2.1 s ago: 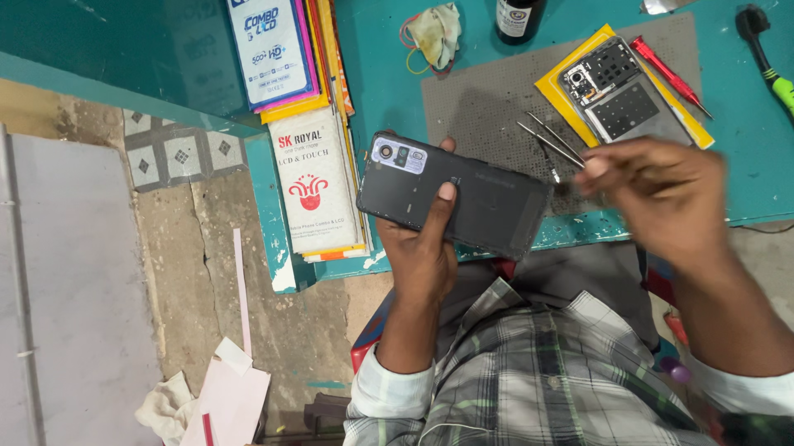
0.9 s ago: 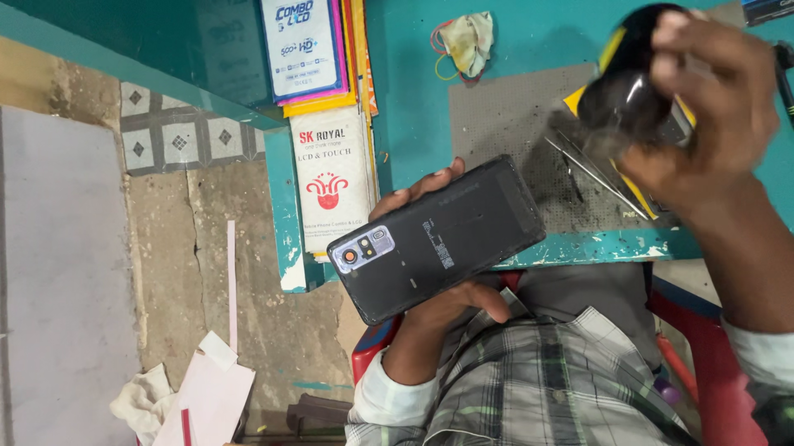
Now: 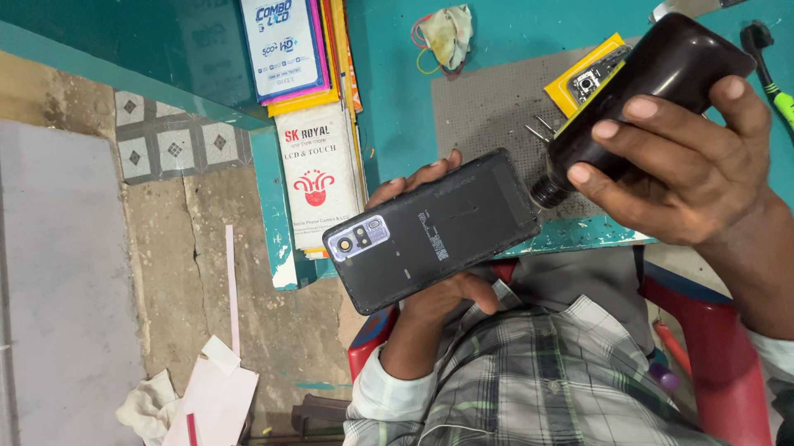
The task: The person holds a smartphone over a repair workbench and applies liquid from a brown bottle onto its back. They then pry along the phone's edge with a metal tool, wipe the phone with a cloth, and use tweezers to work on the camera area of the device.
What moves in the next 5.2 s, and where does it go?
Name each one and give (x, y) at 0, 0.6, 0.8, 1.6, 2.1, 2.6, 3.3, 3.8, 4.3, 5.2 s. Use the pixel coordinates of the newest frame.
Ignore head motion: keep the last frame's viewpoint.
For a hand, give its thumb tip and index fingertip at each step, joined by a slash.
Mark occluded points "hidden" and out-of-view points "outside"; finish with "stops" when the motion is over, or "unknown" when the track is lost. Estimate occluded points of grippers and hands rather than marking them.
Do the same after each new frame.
black smartphone: (432, 230) (438, 237) (442, 241) (448, 214) (458, 202) (462, 204) (486, 184) (489, 165) (492, 159) (478, 188)
dark brown bottle: (645, 105) (649, 85) (649, 80) (559, 47) (512, 30) stops
metal tweezers: (541, 131) (541, 131) (541, 131) (541, 131) (551, 140) (538, 151) (562, 198) (594, 188) (600, 193) (576, 190)
small thin black blade: (558, 169) (558, 169) (558, 169) (558, 169) (558, 169) (558, 169) (558, 169) (558, 169) (558, 169) (546, 155)
left hand: (493, 312)/(404, 183) (485, 324)/(413, 182) (487, 332)/(420, 185) (510, 237)/(441, 180) (523, 219)/(456, 168) (500, 222)/(426, 162) (484, 192)/(439, 165) (509, 219)/(509, 158) (531, 202)/(522, 162) (527, 181)/(518, 172)
right hand: (593, 159)/(574, 172) (593, 146)/(575, 157) (591, 133)/(566, 145) unknown

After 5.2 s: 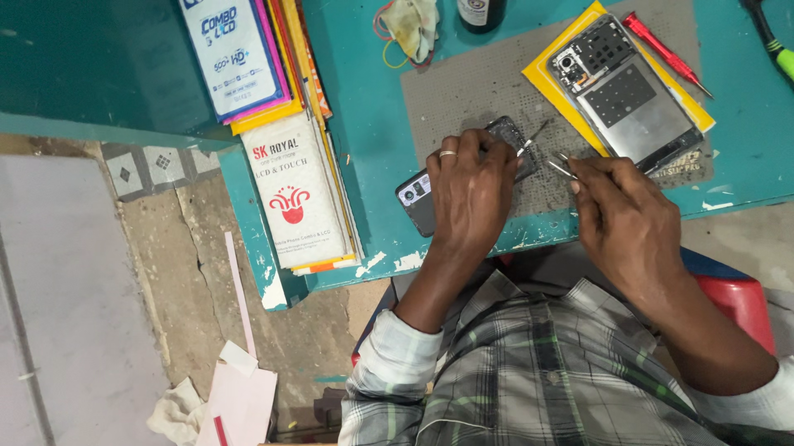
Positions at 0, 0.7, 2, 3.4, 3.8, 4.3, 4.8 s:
small thin black blade: (533, 136) (429, 71) (426, 84) stops
left hand: (518, 164)/(507, 155) (433, 116)/(435, 88) (524, 193)/(521, 157) (514, 194)/(517, 160) (508, 197)/(518, 168) (508, 204)/(507, 165) (504, 210)/(525, 142)
right hand: (579, 186)/(572, 160) (566, 185)/(551, 157) (565, 186)/(543, 155) (564, 181)/(539, 154) (566, 184)/(541, 158) (569, 192)/(543, 169) (563, 203)/(532, 178)

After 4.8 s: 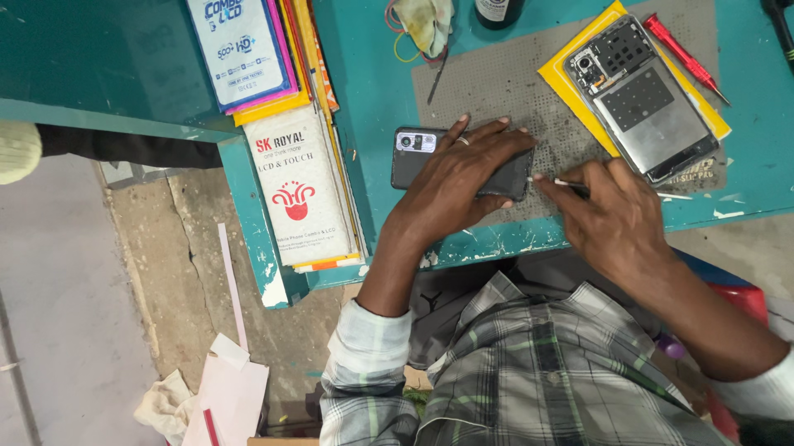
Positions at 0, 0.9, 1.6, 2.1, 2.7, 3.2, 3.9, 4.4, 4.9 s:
metal tweezers: (577, 187) (570, 206) (570, 195) (570, 193) (574, 182) (575, 179) (574, 174) (572, 164) (573, 163)
left hand: (507, 211)/(532, 142) (506, 209)/(534, 123) (505, 209)/(534, 124) (505, 211)/(533, 125) (504, 211)/(533, 125) (504, 212)/(532, 122) (505, 210)/(531, 120) stops
right hand: (567, 205)/(537, 179) (562, 215)/(532, 191) (561, 207)/(533, 183) (557, 204)/(530, 182) (557, 193)/(537, 172) (558, 193)/(536, 171) (560, 179)/(538, 154) (559, 171)/(537, 144) (563, 178)/(539, 154)

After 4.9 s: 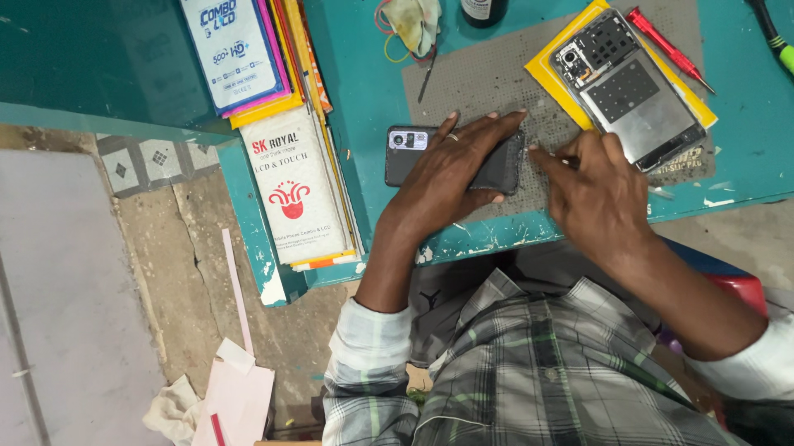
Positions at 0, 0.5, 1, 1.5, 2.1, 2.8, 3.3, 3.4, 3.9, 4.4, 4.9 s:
metal tweezers: (568, 159) (569, 157) (562, 179) (565, 171) (561, 174) (571, 158) (564, 165) (564, 168) (559, 192) (560, 188) (562, 178)
right hand: (558, 174)/(534, 150) (559, 172)/(533, 146) (553, 200)/(527, 175) (551, 194)/(528, 172) (549, 186)/(526, 163) (553, 179)/(529, 156) (551, 179)/(527, 157) (554, 186)/(529, 162) (551, 213)/(522, 190) (556, 210)/(525, 187) (553, 198)/(525, 174)

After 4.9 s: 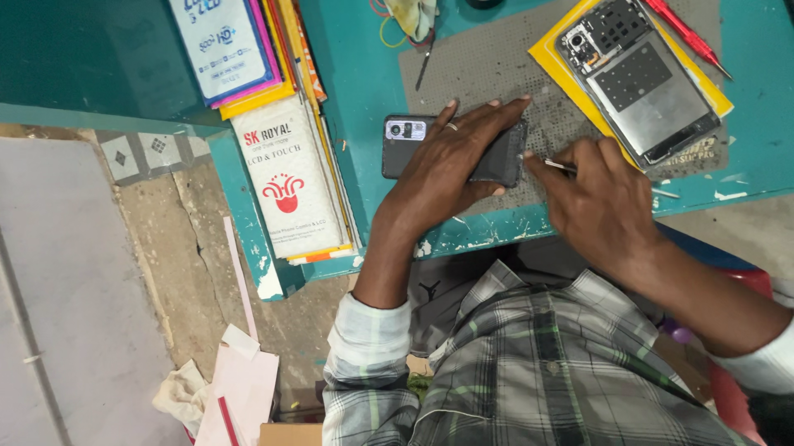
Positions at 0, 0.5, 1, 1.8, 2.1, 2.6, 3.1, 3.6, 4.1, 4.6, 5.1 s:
metal tweezers: (566, 167) (566, 168) (566, 168) (559, 175) (576, 162) (572, 163) (575, 160) (579, 161) (578, 187) (603, 235) (582, 228)
left hand: (501, 198)/(524, 99) (500, 197)/(523, 98) (500, 196)/(520, 98) (499, 196)/(520, 98) (501, 197)/(515, 113) (512, 151)/(510, 139) (499, 146)/(505, 129) (486, 132)/(485, 126) (513, 161)/(494, 140) (537, 230)/(531, 226) (514, 239)/(506, 236)
right hand: (557, 188)/(528, 163) (554, 188)/(527, 162) (551, 187)/(528, 160) (544, 187)/(523, 158) (552, 176)/(535, 144) (558, 162)/(551, 138) (558, 162)/(549, 138) (557, 162)/(548, 137) (570, 172)/(554, 150) (600, 249)/(580, 224) (577, 238)/(555, 212)

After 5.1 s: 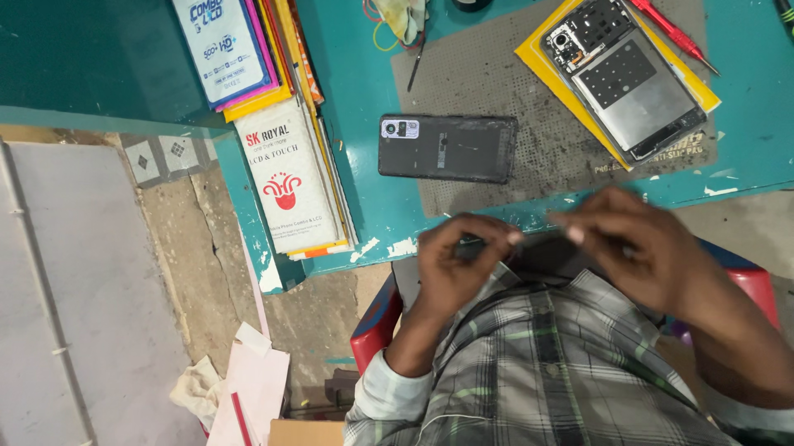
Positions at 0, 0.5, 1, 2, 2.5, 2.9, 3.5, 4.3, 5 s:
black smartphone: (447, 147) (450, 146) (453, 135) (424, 226) (436, 226) (447, 233) (411, 234) (454, 242) (462, 225)
metal tweezers: (571, 224) hidden hidden (555, 139) stops
green and black toothbrush: (788, 17) (788, 17) (788, 17) (786, 15) (589, 171) (589, 206) (656, 190) (589, 174) (755, 6)
left hand: (511, 237)/(504, 235) (490, 234)/(476, 240) (380, 200)/(345, 162) (479, 229)/(412, 198) (493, 227)/(463, 199) (495, 226)/(442, 198) (459, 231)/(394, 218) (503, 241)/(442, 219) (559, 270)/(496, 169)
right hand: (575, 237)/(554, 211) (508, 142)/(513, 102) (485, 180)/(492, 107) (763, 11)/outside (569, 174)/(560, 159) (563, 206)/(558, 192) (620, 191)/(611, 173) (550, 171)/(553, 179) (610, 133)/(610, 109)

